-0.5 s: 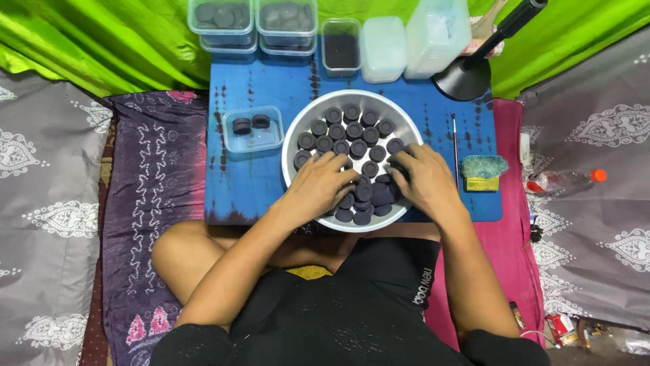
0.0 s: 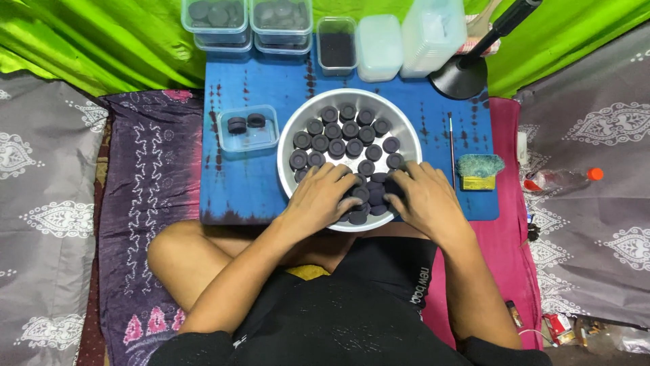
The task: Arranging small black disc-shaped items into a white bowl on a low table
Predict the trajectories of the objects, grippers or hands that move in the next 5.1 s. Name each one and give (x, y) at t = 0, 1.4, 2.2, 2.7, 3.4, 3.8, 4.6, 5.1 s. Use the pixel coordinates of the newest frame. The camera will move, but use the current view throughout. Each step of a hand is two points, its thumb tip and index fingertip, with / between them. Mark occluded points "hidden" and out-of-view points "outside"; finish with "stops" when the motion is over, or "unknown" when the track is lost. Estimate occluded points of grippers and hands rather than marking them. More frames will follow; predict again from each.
black charcoal disc: (391, 144) (398, 128) (390, 140) stops
black charcoal disc: hidden hidden (355, 194) (328, 180) (331, 168) stops
left hand: (356, 203)/(355, 185) (354, 207)/(356, 191) (354, 207)/(354, 194) (333, 191)/(336, 176) (328, 178)/(331, 168) (327, 168)/(326, 170) (327, 200)/(330, 192) (335, 191)/(339, 176)
right hand: (391, 199)/(393, 181) (396, 138)/(393, 139) (388, 192)/(390, 176) (399, 183)/(399, 173) (389, 157)/(389, 147) (390, 171)/(387, 153) (356, 190)/(351, 177) (362, 191)/(357, 173)

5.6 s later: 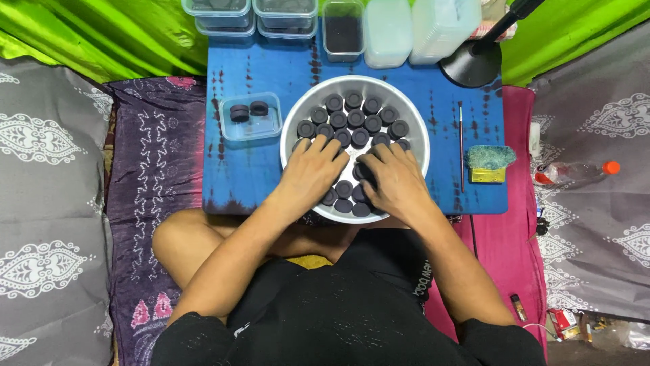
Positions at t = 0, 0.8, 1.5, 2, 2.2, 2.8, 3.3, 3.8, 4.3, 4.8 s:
black charcoal disc: (363, 170) (362, 170) (354, 166) (353, 157) stops
left hand: (340, 158)/(342, 160) (332, 158)/(336, 159) (332, 163)/(333, 161) (330, 165)/(334, 156) (331, 164)/(329, 155) (292, 182)/(293, 177) (292, 186)/(300, 183) (292, 188)/(301, 184) (291, 187)/(300, 184) (317, 188)/(313, 175)
right hand: (366, 185)/(361, 160) (369, 184)/(361, 161) (364, 183)/(355, 162) (362, 164)/(360, 151) (359, 166)/(367, 153) (417, 184)/(426, 186) (387, 178)/(384, 166) (391, 157)/(394, 160) (377, 147)/(376, 144) (378, 167)/(374, 157)

